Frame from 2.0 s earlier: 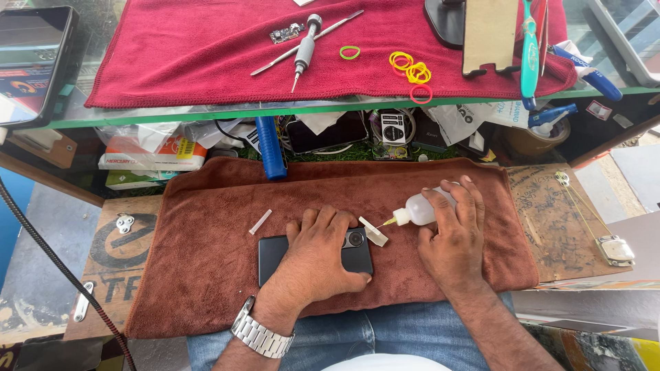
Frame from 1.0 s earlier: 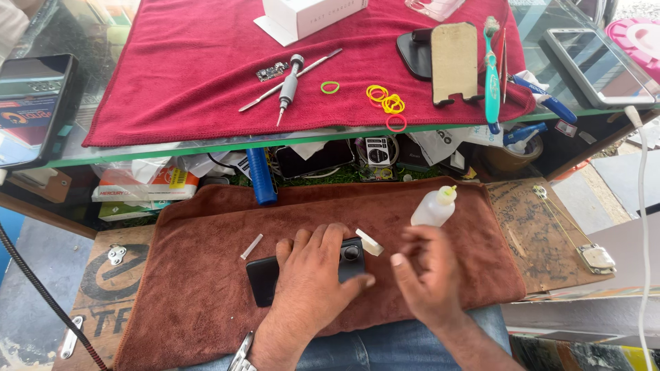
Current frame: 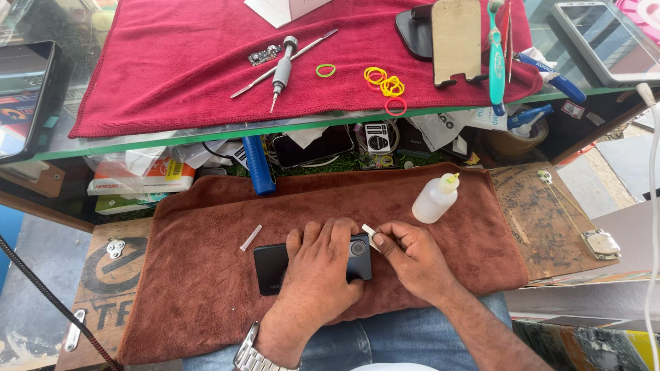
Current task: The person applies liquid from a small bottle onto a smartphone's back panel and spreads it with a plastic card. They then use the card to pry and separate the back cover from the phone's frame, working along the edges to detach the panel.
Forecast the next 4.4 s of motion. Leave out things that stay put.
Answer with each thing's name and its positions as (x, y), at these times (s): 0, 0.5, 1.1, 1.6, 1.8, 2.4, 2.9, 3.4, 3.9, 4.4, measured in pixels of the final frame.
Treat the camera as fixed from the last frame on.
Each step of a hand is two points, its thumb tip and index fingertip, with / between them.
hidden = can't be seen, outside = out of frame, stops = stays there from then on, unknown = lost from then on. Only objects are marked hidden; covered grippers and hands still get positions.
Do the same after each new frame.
small white plastic card: (372, 235) (373, 237) (376, 241) (376, 242) (377, 244) (376, 250) (376, 257) (377, 257) (373, 256) (373, 265)
left hand: (352, 286)/(352, 230) (352, 284)/(352, 231) (351, 282)/(357, 235) (353, 278)/(359, 235) (347, 274)/(357, 240) (345, 274)/(357, 244) (348, 276)/(361, 236) (354, 282)/(374, 232) (354, 283)/(369, 246) (354, 283)/(365, 246)
right hand: (374, 238)/(369, 245) (373, 242)/(374, 251) (375, 248)/(374, 255) (378, 250)/(376, 250) (377, 253)/(376, 253) (377, 258)/(378, 261) (378, 267)/(379, 271) stops

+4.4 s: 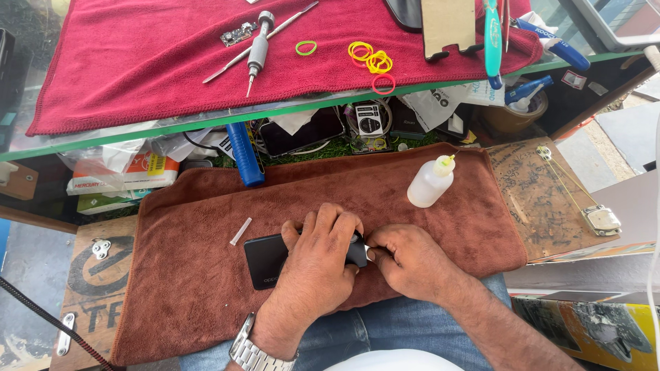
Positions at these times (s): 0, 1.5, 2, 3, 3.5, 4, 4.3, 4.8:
black Oppo smartphone: (306, 258) (308, 224) (273, 261) (245, 241) (261, 223) (260, 251) stops
small white plastic card: (368, 251) (352, 217) (304, 251) (340, 241) stops
left hand: (349, 271)/(358, 233) (359, 228)/(301, 206) (330, 259)/(295, 242) (301, 244)/(282, 225) (297, 212)/(275, 186) (270, 176)/(250, 147) (232, 148)/(211, 124) (255, 157)/(240, 139)
right hand: (375, 256)/(372, 260) (375, 224)/(367, 219) (336, 254)/(324, 245) (360, 239)/(364, 193) (416, 289)/(432, 133) (415, 292)/(443, 133) (407, 271)/(444, 112) (411, 230)/(451, 94)

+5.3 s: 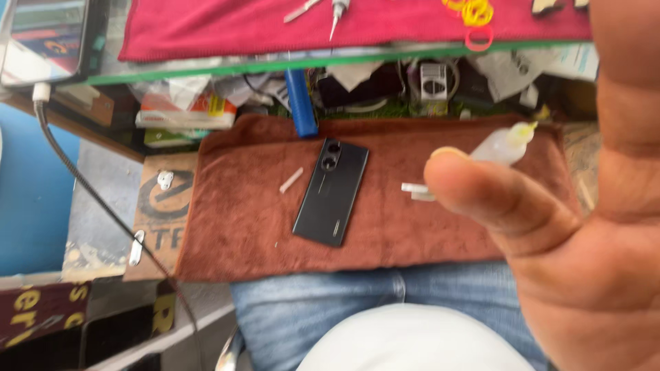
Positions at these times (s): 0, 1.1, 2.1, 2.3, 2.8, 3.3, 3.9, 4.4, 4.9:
black Oppo smartphone: (331, 192) (331, 193) (386, 177) (394, 176) (391, 183) (378, 180) (376, 178) (390, 187) (394, 187)
small white plastic card: (417, 191) (417, 186) (422, 185) (427, 188) (424, 186) (416, 185) (429, 170) (429, 160) (425, 157)
left hand: (323, 83)/(314, 72) (364, 168)/(348, 135) (410, 176)/(381, 129) (423, 186)/(387, 130) (416, 187)/(388, 145) (401, 173)/(373, 146) (405, 170)/(376, 143) (405, 178)/(400, 158) (405, 178)/(402, 158)
right hand: (651, 155)/(656, 3) (417, 193)/(422, 186) (421, 195)/(427, 186) (420, 197)/(426, 184) (420, 197)/(426, 187) (418, 193)/(427, 189) (429, 182)/(430, 172) (437, 173)/(436, 158) (435, 167)/(429, 156)

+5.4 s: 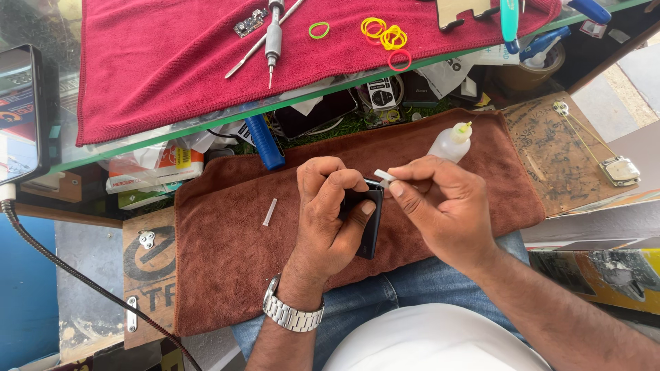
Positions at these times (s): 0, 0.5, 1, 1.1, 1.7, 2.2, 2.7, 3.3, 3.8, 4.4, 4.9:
black Oppo smartphone: (360, 216) (358, 217) (359, 216) (358, 215) (357, 216) (355, 215) (351, 213) (348, 213) (349, 213) (346, 211) (343, 210)
small white plastic card: (386, 177) (378, 185) (380, 184) (381, 186) (380, 189) (377, 190) (378, 184) (369, 193) (365, 190) (359, 195) (362, 206)
left hand: (371, 202)/(366, 188) (370, 202)/(363, 188) (368, 201)/(361, 188) (368, 201)/(361, 188) (368, 198)/(359, 188) (363, 200)/(354, 188) (336, 210)/(346, 184) (341, 197)/(340, 187) (342, 197)/(337, 189) (336, 195)/(329, 187) (331, 198)/(325, 186)
right hand: (396, 188)/(392, 176) (389, 194)/(388, 186) (389, 195)/(389, 189) (389, 197)/(390, 191) (385, 198)/(387, 192) (385, 199)/(385, 194) (385, 196)/(386, 190) (378, 205)/(378, 199) (374, 200)/(375, 195) (367, 204)/(368, 199) (368, 214)/(369, 208)

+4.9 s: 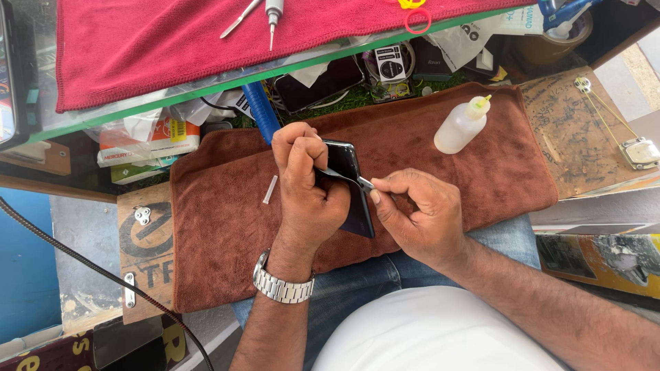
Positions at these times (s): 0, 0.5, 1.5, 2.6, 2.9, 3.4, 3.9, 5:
small white plastic card: (366, 184) (367, 190) (377, 186) (409, 182) (399, 180) (389, 179) (356, 190) (361, 186)
left hand: (332, 176)/(326, 162) (331, 178)/(324, 165) (335, 168)/(321, 176) (311, 152)/(299, 165) (320, 160)/(305, 171) (330, 167)/(308, 181) (334, 165)/(314, 180) (339, 158)/(319, 169)
right hand: (372, 193)/(374, 187) (372, 200)/(375, 195) (383, 195)/(383, 186) (450, 160)/(479, 146) (412, 184)/(414, 172) (394, 192)/(392, 185) (368, 203)/(364, 191) (370, 197)/(366, 191)

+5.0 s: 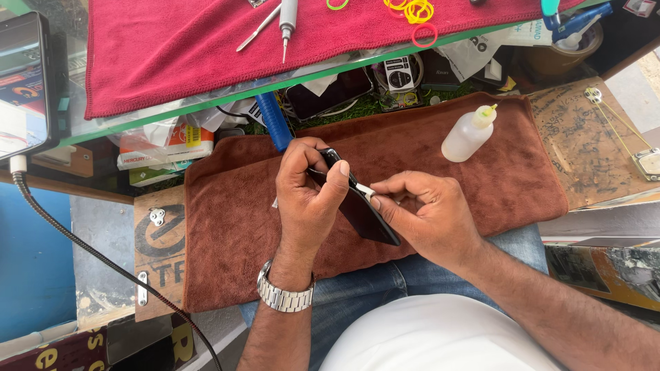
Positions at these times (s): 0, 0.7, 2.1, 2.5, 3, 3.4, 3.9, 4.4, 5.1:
small squeeze bottle with yellow nozzle: (467, 135) (467, 135) (457, 133) (433, 136) (463, 128) (458, 132) stops
small white plastic card: (366, 192) (367, 186) (374, 171) (374, 171) (374, 171) (374, 171) (370, 172) stops
left hand: (345, 165)/(326, 175) (361, 166)/(324, 154) (344, 163)/(323, 134) (346, 164)/(326, 136) (345, 164)/(326, 136) (344, 164)/(326, 136) (344, 182)/(327, 135) stops
right hand: (375, 203)/(371, 196) (376, 196)/(372, 190) (440, 156)/(461, 118) (448, 152)/(428, 118) (440, 150)/(465, 121) (437, 163)/(463, 134) (375, 172)/(368, 165) (373, 174)/(369, 170) (373, 175)/(368, 172)

